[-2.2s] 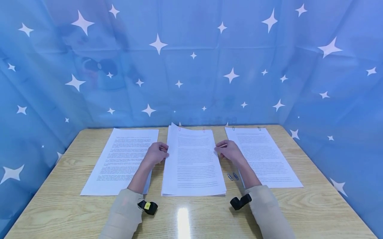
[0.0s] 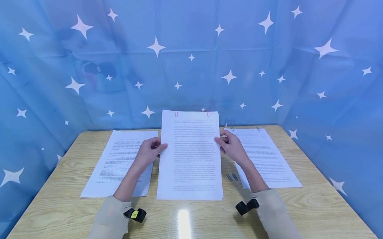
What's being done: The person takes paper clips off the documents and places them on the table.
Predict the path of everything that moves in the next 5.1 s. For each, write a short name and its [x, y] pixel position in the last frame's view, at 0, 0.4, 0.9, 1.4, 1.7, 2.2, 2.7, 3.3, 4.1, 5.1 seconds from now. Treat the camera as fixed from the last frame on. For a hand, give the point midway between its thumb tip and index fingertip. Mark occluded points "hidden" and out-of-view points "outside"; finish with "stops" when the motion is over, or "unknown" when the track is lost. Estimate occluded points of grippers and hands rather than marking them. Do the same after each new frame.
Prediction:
stack of printed white pages: [190, 155] [189, 156] [187, 155] [186, 156] [185, 158] [185, 161] [185, 162] [185, 163] [183, 159] [182, 158]
red paper clip: [208, 114] [208, 112] [205, 110] [207, 111] [213, 117] [219, 127] [218, 130] [219, 129] [226, 129] [232, 149]
red paper clip: [177, 114] [174, 113] [170, 111] [168, 113] [172, 116] [177, 124] [177, 127] [177, 128] [172, 118] [170, 116]
left hand: [171, 146] [168, 148] [166, 150] [163, 151] [164, 150] [165, 151] [165, 151] [165, 150] [163, 149] [162, 148]
right hand: [220, 139] [220, 140] [219, 138] [218, 139] [221, 133] [227, 128] [227, 128] [228, 129] [235, 127] [238, 147]

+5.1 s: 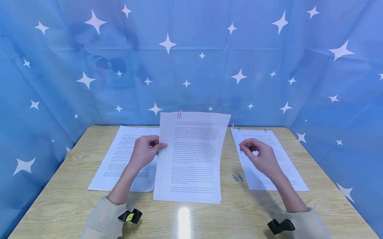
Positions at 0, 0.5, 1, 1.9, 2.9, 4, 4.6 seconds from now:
red paper clip: [241, 149] [245, 159] [244, 172] [241, 184] stops
red paper clip: [179, 114] [179, 114] [180, 114] [179, 114] [180, 115] [185, 117] [187, 119]
right hand: [246, 147] [249, 158] [249, 170] [245, 179] [241, 154] [224, 127] [208, 121]

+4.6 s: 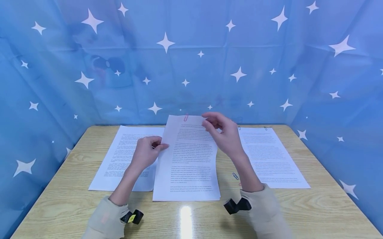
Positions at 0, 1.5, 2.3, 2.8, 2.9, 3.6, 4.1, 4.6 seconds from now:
red paper clip: [186, 118] [189, 125] [197, 123] [206, 131] [208, 133] [219, 144] [225, 155] [233, 165]
right hand: [207, 120] [196, 123] [203, 121] [211, 128] [213, 129] [224, 140] [229, 151] [237, 162]

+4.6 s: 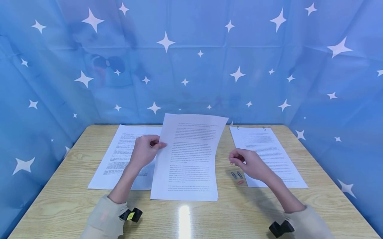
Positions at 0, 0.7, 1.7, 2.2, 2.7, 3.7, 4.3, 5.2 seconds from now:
stack of printed white pages: [187, 156] [187, 156] [186, 155] [186, 155] [187, 155] [192, 148] [192, 146] [193, 151]
red paper clip: [232, 164] [235, 179] stops
right hand: [236, 162] [240, 177] [242, 161] [235, 148] [223, 144] [224, 145] [224, 143] [222, 146]

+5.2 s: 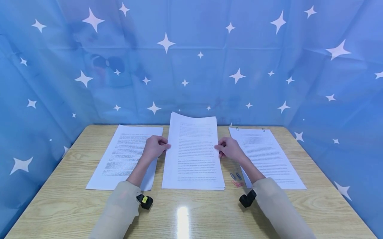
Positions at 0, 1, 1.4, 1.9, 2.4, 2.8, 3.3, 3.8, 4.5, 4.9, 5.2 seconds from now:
printed pages with dark clips: [264, 157] [264, 157] [264, 157] [264, 157] [264, 157] [264, 157] [264, 157] [264, 157] [265, 162] [266, 165] [267, 167]
left hand: [173, 146] [172, 150] [171, 150] [180, 147] [194, 150] [205, 153] [215, 156] [225, 160] [239, 162] [243, 163] [244, 163]
right hand: [221, 147] [220, 150] [222, 149] [227, 146] [239, 145] [251, 145] [269, 148] [286, 153] [287, 158] stops

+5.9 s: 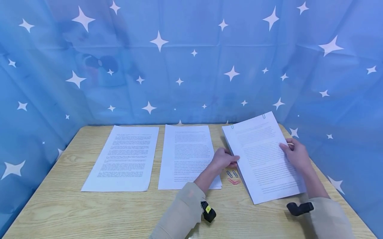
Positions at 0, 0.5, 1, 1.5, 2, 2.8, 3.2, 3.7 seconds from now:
printed pages with dark clips: [264, 157] [264, 153] [256, 148] [240, 149] [223, 148] [199, 147] [193, 148] [192, 151]
left hand: [240, 155] [243, 155] [233, 147] [219, 145] [201, 144] [175, 146] [170, 147] [169, 148]
right hand: [287, 142] [287, 137] [279, 135] [264, 139] [251, 142] [230, 144] [224, 143] [227, 135]

